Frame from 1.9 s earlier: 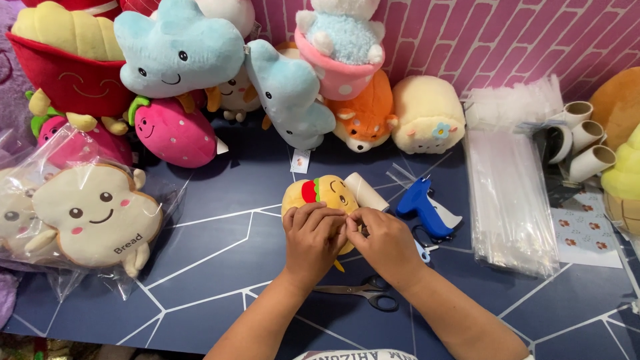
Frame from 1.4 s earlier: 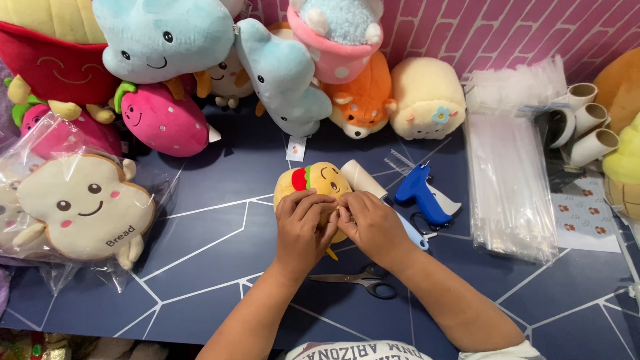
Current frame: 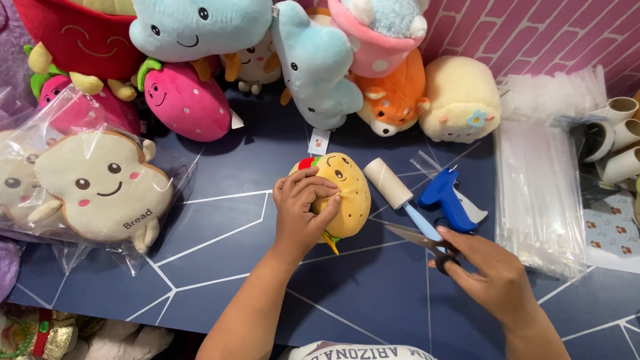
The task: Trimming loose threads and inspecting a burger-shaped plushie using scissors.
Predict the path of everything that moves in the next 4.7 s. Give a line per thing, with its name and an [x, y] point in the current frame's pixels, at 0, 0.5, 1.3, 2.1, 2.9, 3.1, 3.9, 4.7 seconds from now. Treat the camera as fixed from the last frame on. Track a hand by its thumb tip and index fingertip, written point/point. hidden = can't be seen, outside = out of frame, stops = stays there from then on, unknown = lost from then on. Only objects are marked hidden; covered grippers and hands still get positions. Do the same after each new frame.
black-handled scissors: [430, 245] [392, 223] [391, 222] [383, 241] [389, 226] [389, 226] [387, 240] [399, 225]
right hand: [437, 262]/[444, 230] [407, 234]/[403, 215] [409, 233]/[402, 215] [389, 255]/[372, 245] [405, 239]/[395, 221] [403, 241]/[396, 221] [390, 262]/[379, 242] [398, 251]/[401, 219]

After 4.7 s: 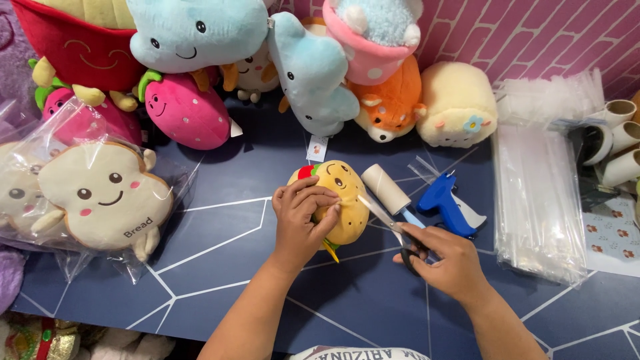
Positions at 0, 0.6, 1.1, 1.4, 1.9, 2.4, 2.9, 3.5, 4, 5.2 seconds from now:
burger plushie: [330, 203] [331, 203] [331, 204] [331, 204] [329, 203] [328, 203] [329, 204] [324, 201] [291, 203] [291, 203]
black-handled scissors: [397, 231] [388, 236] [388, 237] [386, 246] [385, 247] [400, 240] [412, 224] [492, 232] [502, 305] [501, 291]
left hand: [337, 204]/[336, 203] [339, 207]/[337, 210] [339, 207]/[338, 209] [339, 207]/[335, 211] [335, 206]/[335, 205] [332, 206]/[332, 204] [335, 201]/[334, 203] [303, 194]/[313, 194] [262, 191]/[275, 186] [360, 298]/[362, 294]
right hand: [397, 258]/[399, 225] [397, 256]/[394, 233] [399, 257]/[393, 234] [389, 268]/[379, 249] [401, 258]/[376, 259] [420, 257]/[386, 249] [398, 240]/[407, 215] [486, 260]/[494, 232] [499, 324]/[509, 309] [434, 299]/[431, 296]

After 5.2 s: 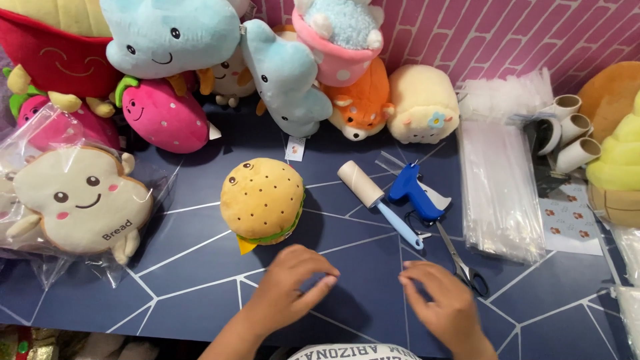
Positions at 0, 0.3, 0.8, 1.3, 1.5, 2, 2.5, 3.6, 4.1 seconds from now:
burger plushie: [262, 202] [261, 200] [266, 197] [301, 203] [296, 211] [312, 206] [309, 206] stops
left hand: [334, 279]/[336, 276] [249, 222]/[239, 192] [230, 210]/[213, 189] [264, 209]/[253, 202] [264, 189]/[253, 167] [285, 184]/[285, 180] [281, 202]/[280, 173] [273, 201]/[274, 171] [281, 218]/[270, 175]
right hand: [405, 280]/[402, 277] [551, 311]/[550, 295] [457, 265]/[446, 253] [348, 233]/[350, 197] [318, 210]/[328, 173] [331, 207]/[340, 167] [338, 217]/[340, 171] [318, 214]/[333, 174] [317, 217]/[329, 174]

